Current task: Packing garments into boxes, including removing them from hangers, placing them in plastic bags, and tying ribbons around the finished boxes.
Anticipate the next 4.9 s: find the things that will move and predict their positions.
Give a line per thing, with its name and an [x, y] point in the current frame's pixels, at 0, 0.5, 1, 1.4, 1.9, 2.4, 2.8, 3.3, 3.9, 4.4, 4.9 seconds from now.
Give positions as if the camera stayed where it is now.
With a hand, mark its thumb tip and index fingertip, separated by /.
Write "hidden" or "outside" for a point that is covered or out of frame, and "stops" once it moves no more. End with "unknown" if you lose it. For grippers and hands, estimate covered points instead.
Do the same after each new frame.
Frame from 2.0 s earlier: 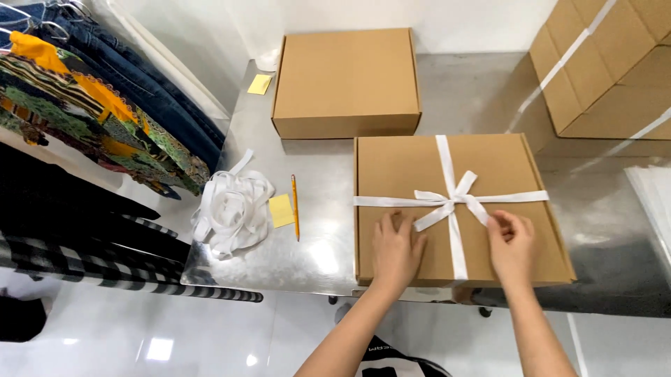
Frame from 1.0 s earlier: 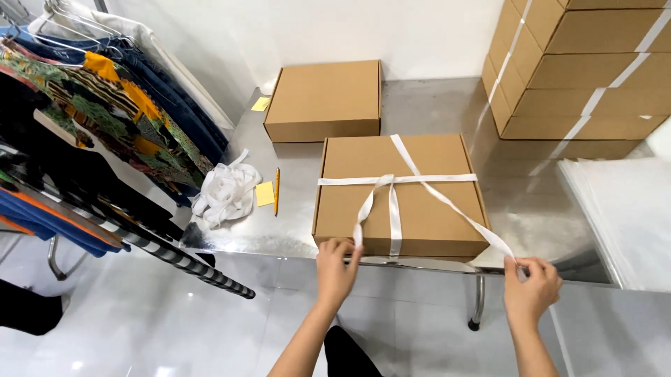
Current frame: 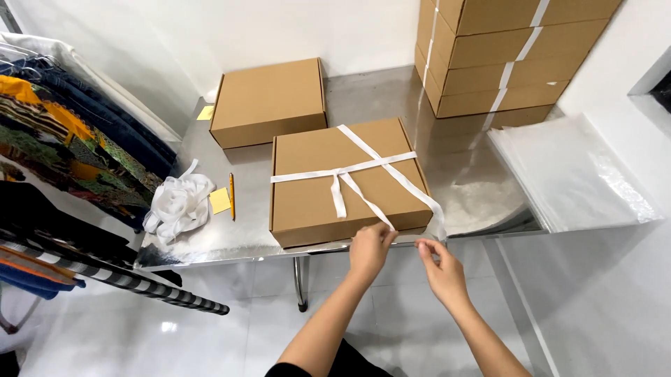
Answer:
brown cardboard mailer box: [346, 180] [346, 180] [346, 180] [346, 180] [346, 180] [346, 180] [346, 180] [346, 180] [355, 184] [397, 188] [407, 198]
white ribbon: [351, 176] [394, 212] [416, 196] [380, 160] [365, 154] [332, 165] [301, 147] [326, 161] [353, 173] [398, 176] [412, 174]
left hand: [397, 235]/[389, 235] [406, 288]/[406, 290] [417, 292]/[421, 284] [396, 222]/[402, 213] [324, 166]/[333, 161] [315, 156]/[323, 156] [292, 133]/[296, 137] [221, 118]/[231, 113] [287, 172]/[279, 168] [333, 197]/[316, 170] [400, 190]/[393, 181]
right hand: [419, 245]/[416, 242] [419, 216]/[416, 212] [502, 208]/[511, 197] [454, 196]/[463, 190] [360, 155]/[364, 145] [333, 157]/[338, 159] [298, 159]/[302, 163] [383, 170]/[395, 161] [427, 192]/[452, 207] [437, 205]/[464, 226] [457, 206]/[489, 215]

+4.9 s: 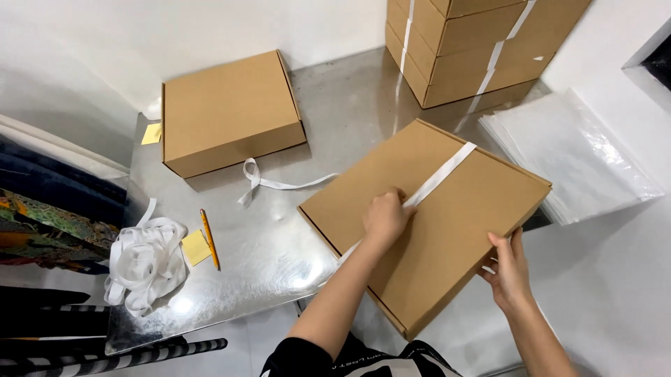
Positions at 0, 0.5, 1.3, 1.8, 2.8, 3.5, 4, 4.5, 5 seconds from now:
brown cardboard mailer box: [425, 220] [451, 244] [421, 163] [408, 168] outside stops
white ribbon: [425, 191] [373, 198] [269, 227] [267, 233] outside outside outside outside outside
left hand: [414, 211]/[402, 199] [357, 147]/[364, 152] [226, 163]/[231, 169] [255, 180]/[264, 179] outside outside outside outside outside
right hand: [489, 229]/[516, 228] [538, 202]/[521, 204] [479, 170]/[494, 181] [455, 210]/[480, 209] outside outside outside outside outside

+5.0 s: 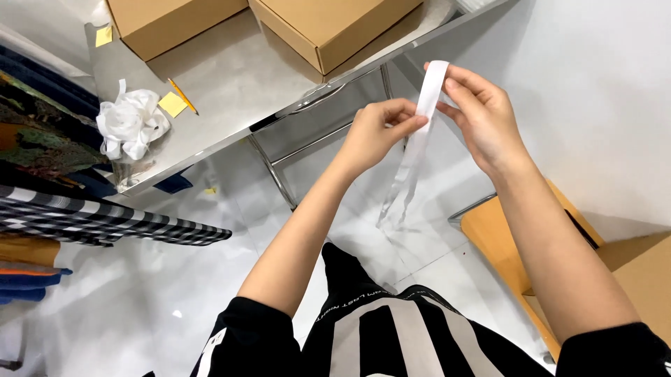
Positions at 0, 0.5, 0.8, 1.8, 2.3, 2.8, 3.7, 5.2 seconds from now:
white ribbon: [425, 115] [410, 127] [412, 130] [389, 140] [371, 133] [382, 137] [390, 123] [373, 145]
left hand: [425, 119]/[424, 126] [414, 94]/[406, 93] [384, 76]/[416, 86] [417, 99]/[421, 90] [380, 86]/[378, 68] [332, 97]/[370, 117] [396, 157]/[415, 170] [328, 106]/[355, 114]
right hand: [448, 82]/[430, 69] [410, 107]/[399, 103] [411, 101]/[394, 98] [423, 116]/[384, 134] [364, 163]/[356, 165] [380, 132]/[361, 141] [394, 75]/[372, 68] [381, 155]/[369, 178]

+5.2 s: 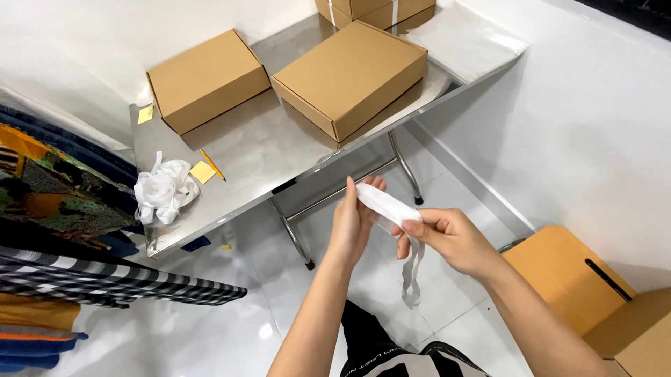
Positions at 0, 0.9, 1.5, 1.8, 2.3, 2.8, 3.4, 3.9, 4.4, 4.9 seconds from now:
white ribbon: [393, 209] [397, 229] [360, 238] [377, 248] [376, 244] [399, 230] [392, 225] [373, 231] [296, 234] [223, 196]
left hand: [350, 176]/[373, 179] [420, 234]/[409, 247] [333, 193]/[344, 192] [333, 223]/[386, 238] [371, 248]/[383, 257] [395, 240]/[394, 244] [394, 243]/[392, 243] [395, 249]/[390, 254] [283, 282]/[302, 262] [232, 201]/[234, 206]
right hand: [402, 220]/[392, 240] [388, 206]/[377, 214] [359, 259]/[354, 269] [355, 224]/[345, 228] [362, 212]/[352, 218] [386, 197]/[375, 203] [377, 196]/[363, 204] [358, 202]/[345, 210] [292, 193]/[289, 206] [194, 171]/[206, 179]

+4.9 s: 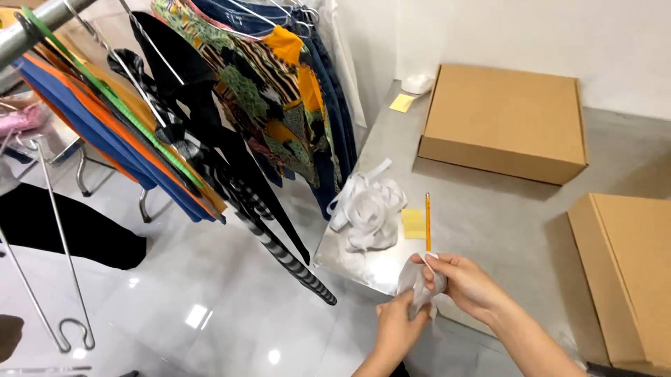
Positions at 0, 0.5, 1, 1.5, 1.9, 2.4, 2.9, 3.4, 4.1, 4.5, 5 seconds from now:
brown cardboard mailer box: [629, 278] [629, 278] [629, 278] [629, 278] [629, 278] [629, 278] outside outside outside outside outside
white ribbon: [419, 283] [373, 235] [374, 215] [376, 206] stops
left hand: [426, 307]/[422, 309] [387, 252]/[378, 257] [379, 237]/[378, 225] [421, 249]/[427, 243] [536, 321]/[542, 323] outside outside outside/[607, 358] [614, 288]/[621, 277] [649, 293]/[651, 276] [577, 293]/[627, 273]
right hand: [425, 256]/[431, 279] [365, 208]/[358, 211] [373, 196]/[372, 195] [462, 220]/[456, 217] [620, 352]/[588, 346] outside outside outside outside outside outside

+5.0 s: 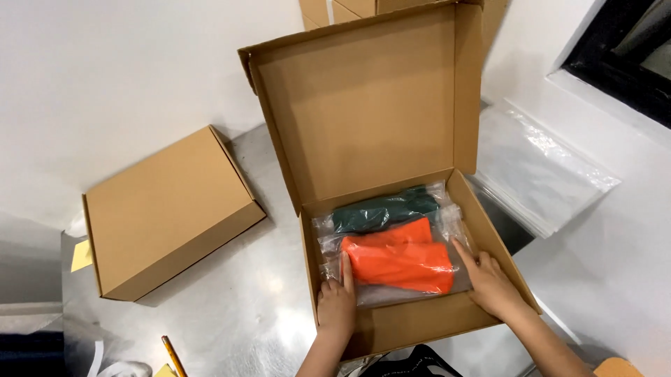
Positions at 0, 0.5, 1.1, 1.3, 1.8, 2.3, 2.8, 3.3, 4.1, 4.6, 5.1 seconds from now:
clear plastic bag with orange garment: [398, 264] [404, 240] [430, 288] [442, 330] outside outside outside outside outside outside outside
left hand: [338, 295]/[343, 257] [332, 247]/[302, 214] [344, 280]/[334, 256] [365, 330]/[348, 302] outside outside outside outside outside outside outside
right hand: [477, 291]/[454, 238] [483, 243]/[504, 209] [522, 278]/[528, 251] [560, 329]/[565, 293] outside outside outside outside outside outside [422, 320]/[419, 297]

